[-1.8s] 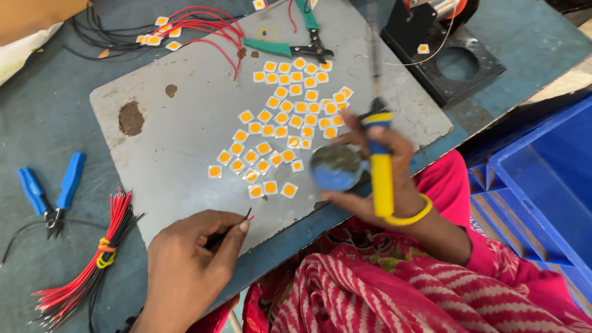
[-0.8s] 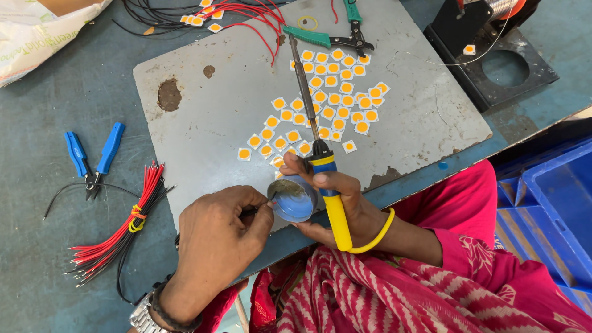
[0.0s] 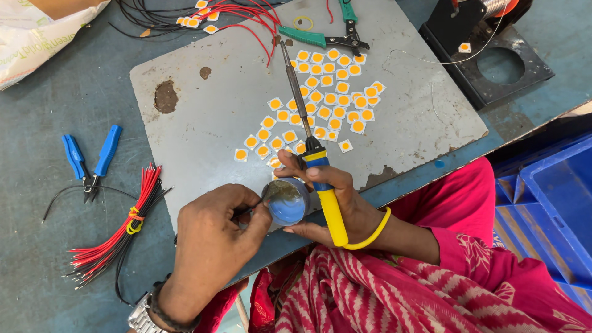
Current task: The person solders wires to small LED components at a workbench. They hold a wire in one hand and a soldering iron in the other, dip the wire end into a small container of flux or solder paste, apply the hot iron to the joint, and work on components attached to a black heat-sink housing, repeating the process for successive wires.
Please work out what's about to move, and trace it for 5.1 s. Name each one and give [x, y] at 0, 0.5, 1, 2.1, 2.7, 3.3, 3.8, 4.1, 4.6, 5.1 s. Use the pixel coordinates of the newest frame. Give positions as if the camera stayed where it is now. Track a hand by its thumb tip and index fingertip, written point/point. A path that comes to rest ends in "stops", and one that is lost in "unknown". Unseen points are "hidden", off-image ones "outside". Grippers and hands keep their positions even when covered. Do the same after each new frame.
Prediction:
yellow and blue soldering iron: [317, 165] [317, 165] [328, 158] hidden [470, 102] [308, 156] [345, 151] [360, 133] [345, 141] [352, 139]
small blue flux container: [285, 202] [284, 205] [288, 197] [386, 120] [414, 120] [412, 124] stops
black finned heat-sink housing with cable: hidden hidden hidden [188, 182] [186, 182] [204, 179] [219, 182] stops
left hand: [261, 207]/[254, 206] [264, 206]/[255, 205] [257, 203]/[251, 204] [256, 187]/[259, 173] [248, 197]/[248, 190] [257, 215]/[257, 207] [270, 228]/[266, 222] [270, 226]/[265, 222] [272, 228]/[269, 220] [272, 228]/[271, 219]
right hand: [290, 231]/[305, 180] [288, 235]/[305, 183] [291, 228]/[318, 172] [356, 152]/[388, 107] [398, 138]/[459, 102] [302, 188]/[294, 170] [328, 186]/[334, 165] [341, 169]/[344, 142] [341, 179]/[334, 158] [337, 176]/[338, 151]

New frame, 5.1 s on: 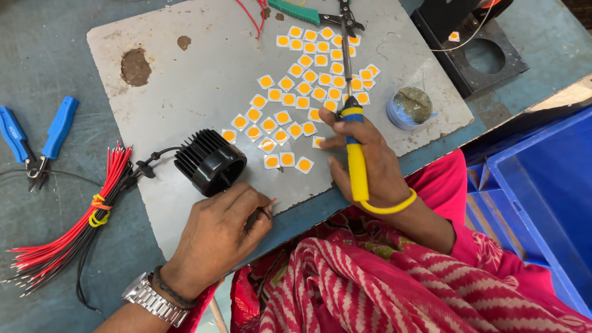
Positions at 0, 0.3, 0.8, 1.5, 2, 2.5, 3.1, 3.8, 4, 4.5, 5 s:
yellow and blue soldering iron: [352, 120] [356, 115] [342, 153] [304, 159] [304, 159] [304, 160] [310, 158] [345, 161] [388, 163] [391, 191] [383, 192]
white square LED chip with yellow center: [318, 142] [318, 142] [316, 190] [287, 193] stops
right hand: [333, 160]/[340, 132] [332, 159]/[339, 133] [329, 189]/[331, 170] [294, 201]/[295, 177] [292, 197]/[295, 175] [291, 199]/[295, 174] [292, 199]/[300, 176] [331, 185]/[333, 167] [385, 181]/[389, 144] [396, 189]/[394, 182] [385, 188]/[380, 183]

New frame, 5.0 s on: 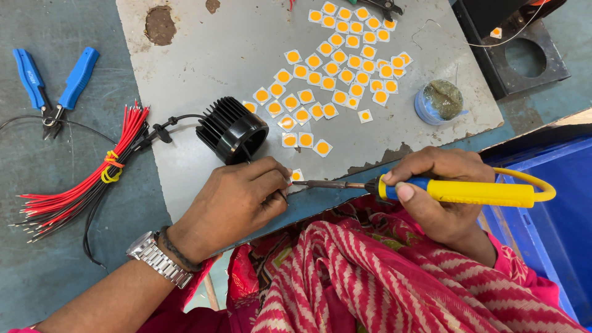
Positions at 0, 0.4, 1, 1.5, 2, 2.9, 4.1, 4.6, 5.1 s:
yellow and blue soldering iron: [398, 188] [393, 187] [554, 95] [518, 57] [556, 71] [540, 109] [395, 188] [393, 192] [400, 183]
black finned heat-sink housing with cable: [232, 130] [231, 130] [223, 138] [214, 142] [210, 143] [198, 145] [233, 130] stops
left hand: [281, 196]/[281, 188] [281, 198]/[281, 188] [273, 203]/[274, 193] [263, 206]/[265, 195] [262, 201]/[260, 197] [249, 200]/[248, 197] [285, 197]/[282, 188] stops
right hand: [401, 184]/[396, 178] [397, 182]/[392, 178] [573, 116]/[567, 86] [526, 52]/[530, 51] [571, 57]/[573, 62] [547, 102]/[544, 106] [399, 188]/[401, 174] [394, 190]/[398, 176] [408, 181]/[410, 167]

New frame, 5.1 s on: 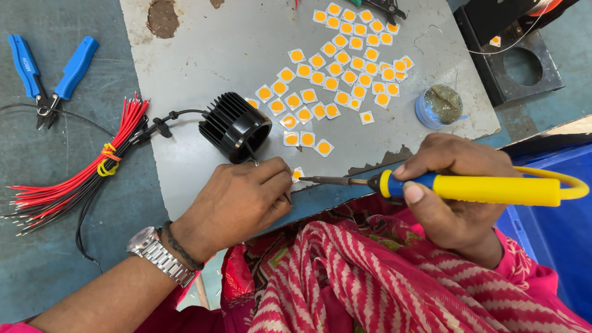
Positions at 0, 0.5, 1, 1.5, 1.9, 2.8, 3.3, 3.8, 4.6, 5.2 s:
yellow and blue soldering iron: [401, 185] [390, 189] [396, 178] [395, 176] [391, 176] [393, 176] [391, 177] [400, 174] [406, 170] [377, 133]
right hand: [410, 183]/[412, 169] [393, 190]/[396, 177] [403, 175]/[402, 165] [402, 173]/[403, 164] [399, 174]/[397, 164] [402, 173]/[403, 167] [396, 174]/[395, 164] [408, 169]/[407, 161] [417, 167]/[416, 158] [368, 164]/[365, 137]

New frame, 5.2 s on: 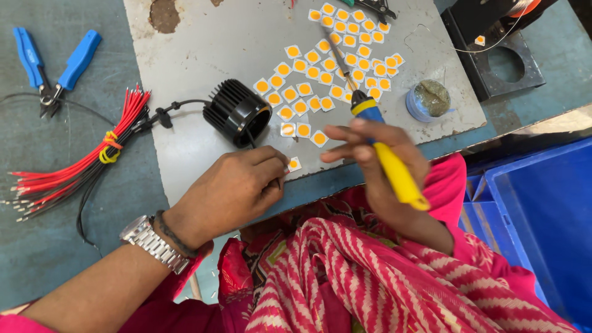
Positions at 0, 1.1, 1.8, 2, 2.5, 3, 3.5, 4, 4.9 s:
yellow and blue soldering iron: [370, 118] [330, 123] [307, 127] [308, 127] [309, 126] [311, 125] [309, 124] [312, 125] [374, 128]
black finned heat-sink housing with cable: [238, 113] [243, 98] [235, 108] stops
left hand: [277, 187]/[281, 175] [293, 164]/[286, 156] [271, 182]/[283, 173] [272, 186]/[286, 175] [273, 188]/[278, 179] [270, 183]/[272, 171] [269, 187]/[275, 174] [268, 188]/[266, 179] [270, 184]/[269, 176]
right hand: [362, 148]/[359, 123] [301, 169]/[310, 141] [291, 170]/[289, 140] [291, 171]/[290, 140] [289, 170]/[291, 139] [290, 170]/[293, 139] [288, 170]/[292, 139] [288, 169]/[294, 137] [359, 157]/[359, 126]

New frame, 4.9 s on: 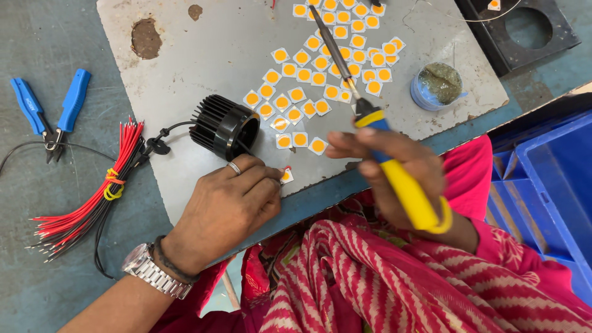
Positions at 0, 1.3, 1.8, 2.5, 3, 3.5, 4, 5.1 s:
yellow and blue soldering iron: [376, 131] [383, 178] [389, 170] [381, 177] [382, 177] [375, 179] [376, 181] [374, 186]
left hand: [275, 198]/[272, 191] [279, 196]/[275, 189] [278, 198]/[275, 190] [259, 205]/[272, 187] [260, 204]/[272, 186] [271, 202]/[273, 186] stops
right hand: [363, 165]/[359, 131] [382, 173]/[380, 168] [390, 166]/[388, 162] [376, 175]/[372, 169] [380, 175]/[375, 170] [365, 176]/[363, 172] [366, 178]/[366, 174] [357, 187]/[359, 182]

